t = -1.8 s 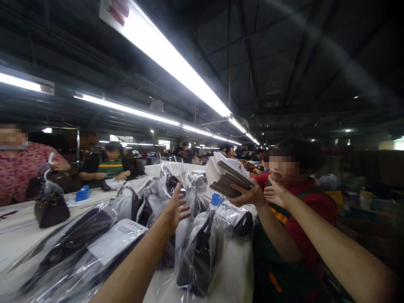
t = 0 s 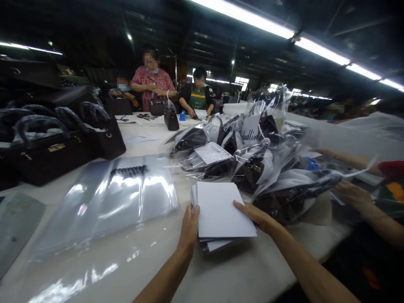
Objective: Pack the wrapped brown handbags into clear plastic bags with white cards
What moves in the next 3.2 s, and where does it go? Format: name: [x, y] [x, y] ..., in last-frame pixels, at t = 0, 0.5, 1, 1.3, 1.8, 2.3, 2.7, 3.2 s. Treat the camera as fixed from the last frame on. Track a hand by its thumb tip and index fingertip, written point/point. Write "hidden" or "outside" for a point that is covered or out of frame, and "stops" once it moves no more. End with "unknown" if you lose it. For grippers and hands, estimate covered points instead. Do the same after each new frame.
thick stack of white cards: [222, 212] [224, 215] [221, 202] [214, 204] [213, 206] [212, 205] [217, 202] hidden
left hand: [194, 210]/[192, 205] [193, 227]/[192, 219] [193, 216]/[195, 209] [193, 219]/[197, 212] [184, 214]/[196, 209] [187, 208]/[191, 200] [198, 208]/[200, 199] [179, 220]/[180, 204]
right hand: [237, 203]/[233, 205] [257, 238]/[238, 227] [259, 209]/[246, 205] [234, 195]/[239, 189] [245, 195]/[241, 197] [257, 200]/[254, 195] [231, 179]/[234, 188] [244, 194]/[240, 189]

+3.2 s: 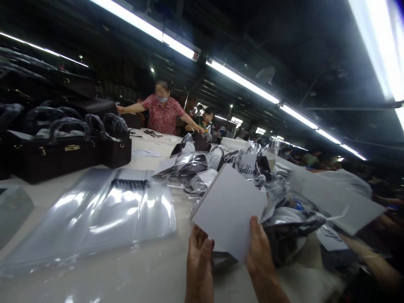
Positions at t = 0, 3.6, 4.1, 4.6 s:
stack of large white cards: [229, 212] outside outside outside
left hand: [202, 234]/[194, 221] outside outside outside

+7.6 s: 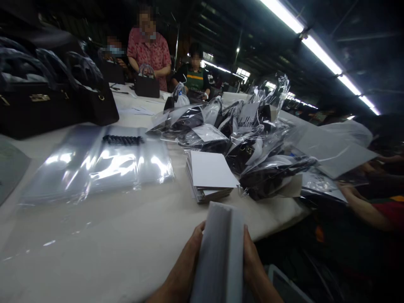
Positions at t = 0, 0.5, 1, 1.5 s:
thick stack of white cards: [210, 174] [210, 174] [210, 171] [233, 178]
stack of large white cards: [219, 255] [158, 240] [155, 209] [155, 209]
left hand: [205, 226]/[214, 224] [138, 216]/[138, 209] [201, 170]/[198, 173] [211, 189]/[209, 178]

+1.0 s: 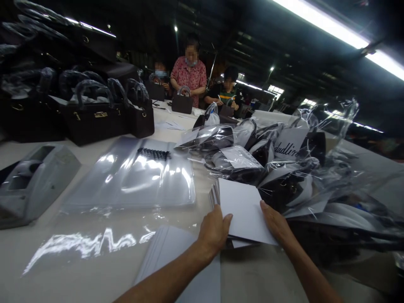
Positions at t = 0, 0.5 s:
thick stack of white cards: [243, 212] [282, 238]
left hand: [235, 214]/[229, 214] [254, 262]/[248, 234]
right hand: [260, 202]/[257, 206] [317, 226]/[291, 224]

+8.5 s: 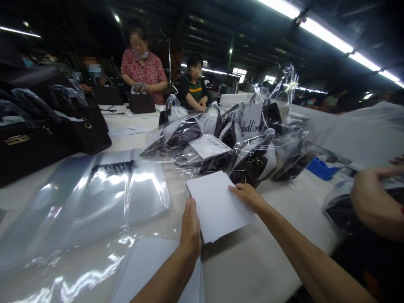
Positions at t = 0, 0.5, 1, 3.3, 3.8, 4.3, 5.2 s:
thick stack of white cards: [218, 206] hidden hidden [195, 242] stops
stack of large white cards: hidden [216, 212] [211, 241] outside [242, 234] [256, 256] [294, 275]
right hand: [229, 186]/[236, 195] [227, 185]/[232, 186] [248, 185]/[232, 196] [305, 266]/[314, 280] [346, 257]/[309, 223] [314, 269]/[275, 239] [318, 283]/[301, 270]

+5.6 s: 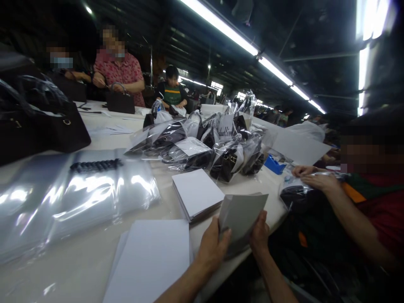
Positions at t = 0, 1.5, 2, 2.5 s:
stack of large white cards: [241, 221] [259, 269] [264, 272] [184, 256]
left hand: [229, 227]/[228, 217] [222, 230]/[236, 249] [229, 230]/[243, 246] [157, 248]/[161, 229]

